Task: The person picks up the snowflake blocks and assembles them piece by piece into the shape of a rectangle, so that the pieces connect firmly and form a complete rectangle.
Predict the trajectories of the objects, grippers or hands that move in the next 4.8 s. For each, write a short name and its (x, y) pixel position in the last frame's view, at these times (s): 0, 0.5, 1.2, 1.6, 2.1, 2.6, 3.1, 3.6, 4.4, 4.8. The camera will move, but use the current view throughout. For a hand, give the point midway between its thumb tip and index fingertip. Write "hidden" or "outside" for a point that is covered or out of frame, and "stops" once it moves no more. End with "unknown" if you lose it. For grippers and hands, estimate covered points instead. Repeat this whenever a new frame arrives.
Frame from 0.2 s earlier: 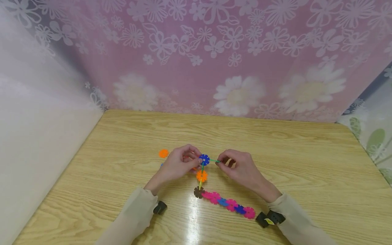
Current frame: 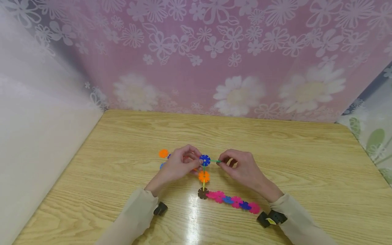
multicolored snowflake block assembly: (203, 193) (206, 195) (203, 196) (203, 200) (194, 200) (192, 198) (191, 197) (193, 195) (203, 190) (204, 191)
green snowflake block: (216, 161) (217, 163) (214, 164) (205, 165) (195, 165) (190, 163) (189, 162) (196, 161) (212, 157) (213, 158)
light red snowflake block: hidden hidden hidden (198, 157) (198, 157) (197, 157) (200, 158) (206, 157) (222, 156) (221, 157)
left hand: (206, 159) (210, 161) (210, 161) (206, 167) (195, 168) (192, 166) (191, 165) (198, 163) (213, 158) (215, 159)
right hand: (223, 164) (224, 165) (220, 165) (211, 167) (208, 159) (201, 157) (204, 158) (211, 155) (228, 155) (228, 156)

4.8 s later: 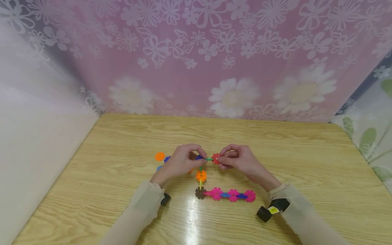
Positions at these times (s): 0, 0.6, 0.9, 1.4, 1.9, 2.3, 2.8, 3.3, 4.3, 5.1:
multicolored snowflake block assembly: (200, 193) (203, 195) (201, 197) (181, 201) (169, 197) (168, 197) (168, 197) (170, 194) (174, 194) (170, 198)
green snowflake block: (209, 159) (208, 161) (204, 162) (186, 166) (173, 162) (172, 162) (173, 162) (178, 161) (184, 160) (176, 164)
light red snowflake block: (216, 159) (214, 161) (211, 162) (194, 166) (180, 161) (179, 160) (180, 161) (186, 160) (190, 161) (182, 163)
orange snowflake block: (188, 168) (188, 168) (188, 168) (188, 168) (188, 168) (188, 167) (191, 165) (195, 160) (196, 160) (189, 163)
left hand: (210, 161) (210, 163) (206, 165) (188, 169) (175, 165) (173, 164) (175, 164) (180, 162) (185, 162) (177, 165)
right hand: (224, 158) (221, 159) (219, 160) (212, 163) (197, 166) (194, 168) (197, 166) (202, 161) (203, 162) (190, 151)

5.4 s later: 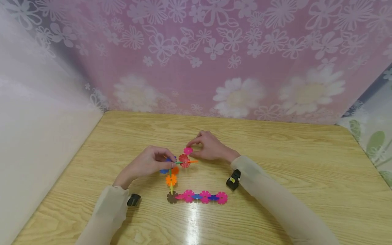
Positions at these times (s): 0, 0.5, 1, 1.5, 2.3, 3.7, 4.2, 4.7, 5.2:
multicolored snowflake block assembly: (173, 197) (173, 198) (173, 195) (180, 194) (187, 194) (159, 203) stops
green snowflake block: (179, 163) (179, 164) (183, 162) (192, 160) (194, 160) (169, 169) stops
light red snowflake block: (186, 163) (186, 163) (190, 162) (198, 161) (201, 160) (176, 169) stops
orange snowflake block: (194, 162) (194, 162) (198, 161) (207, 161) (209, 160) (183, 171) stops
pink snowflake block: (188, 150) (195, 151) (207, 154) (215, 160) (217, 160) (191, 172) stops
left hand: (180, 164) (180, 165) (184, 163) (193, 162) (197, 162) (171, 171) stops
right hand: (192, 152) (199, 152) (212, 152) (221, 157) (223, 158) (195, 156) (188, 159) stops

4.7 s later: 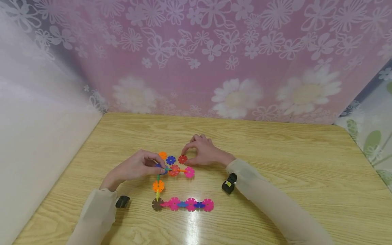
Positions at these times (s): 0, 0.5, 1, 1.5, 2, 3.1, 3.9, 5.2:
multicolored snowflake block assembly: (157, 204) (158, 204) (157, 203) (162, 200) (172, 198) (171, 202) (172, 201) (173, 197)
green snowflake block: (168, 170) (168, 170) (167, 169) (175, 166) (184, 164) (182, 169) hidden hidden
light red snowflake block: (175, 170) (174, 170) (173, 169) (182, 166) (191, 165) (190, 171) hidden hidden
orange snowflake block: (182, 171) (182, 171) (181, 170) (189, 168) (199, 166) (197, 171) (197, 170) (195, 162)
pink snowflake block: (190, 173) (189, 172) (188, 171) (196, 169) (206, 168) (204, 174) (204, 172) (203, 163)
dark red snowflake block: (183, 159) (184, 159) (190, 158) (208, 161) (215, 168) (216, 171) (212, 173) (209, 161)
left hand: (169, 171) (168, 171) (168, 170) (176, 167) (186, 166) (191, 171) (208, 174) (209, 165)
right hand: (187, 160) (188, 160) (195, 158) (214, 162) (222, 169) (222, 172) (219, 173) (215, 163)

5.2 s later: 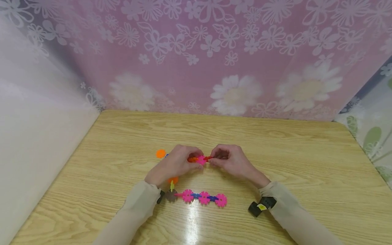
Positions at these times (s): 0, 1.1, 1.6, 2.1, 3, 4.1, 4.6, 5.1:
dark red snowflake block: (208, 159) (213, 164) stops
orange snowflake block: (161, 154) (161, 154) (169, 151) (203, 162) (203, 154) (220, 164) stops
left hand: (208, 163) (167, 155) (175, 151) (207, 160) (199, 164) (210, 164) stops
right hand: (214, 161) (219, 166) (219, 165) (212, 161) (211, 153) (225, 160) stops

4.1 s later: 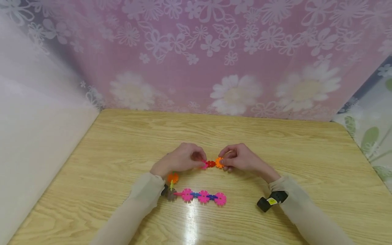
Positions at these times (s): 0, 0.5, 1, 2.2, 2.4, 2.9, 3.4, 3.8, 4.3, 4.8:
multicolored snowflake block assembly: (171, 195) (173, 195) (173, 198) (173, 207) (173, 209) (182, 209) (203, 214) (187, 203) (181, 199) (180, 198)
green snowflake block: hidden hidden hidden (172, 172) (168, 173) (166, 177) (168, 203) (153, 194) (149, 188) (149, 186)
light red snowflake block: hidden hidden hidden (179, 171) (176, 171) (171, 170) (168, 194) (153, 186) (149, 180) (150, 179)
orange snowflake block: hidden hidden hidden (186, 167) (182, 166) (175, 163) (167, 185) (152, 178) (148, 173) (150, 171)
pink snowflake block: (205, 165) (205, 166) (204, 165) (193, 165) (189, 163) (179, 157) (167, 177) (150, 170) (148, 165) (150, 163)
dark red snowflake block: (211, 164) (212, 163) (210, 162) (199, 160) (194, 157) (182, 150) (166, 168) (149, 162) (147, 157) (150, 156)
orange snowflake block: (219, 163) (219, 162) (218, 161) (205, 157) (200, 154) (186, 144) (167, 161) (148, 154) (147, 150) (150, 149)
orange snowflake block: (170, 166) (170, 166) (170, 166) (170, 166) (170, 166) (170, 166) (170, 166) (170, 166) (171, 163) (177, 159)
dark blue snowflake block: (169, 156) (169, 156) (169, 156) (169, 156) (169, 156) (169, 156) (169, 156) (169, 156) (174, 155) (181, 151)
left hand: (209, 164) (211, 165) (211, 164) (204, 156) (199, 154) (187, 147) (166, 165) (150, 160) (148, 157) (152, 153)
right hand: (224, 160) (224, 159) (222, 159) (210, 156) (208, 155) (214, 181) (202, 165) (180, 157) (172, 161) (180, 160)

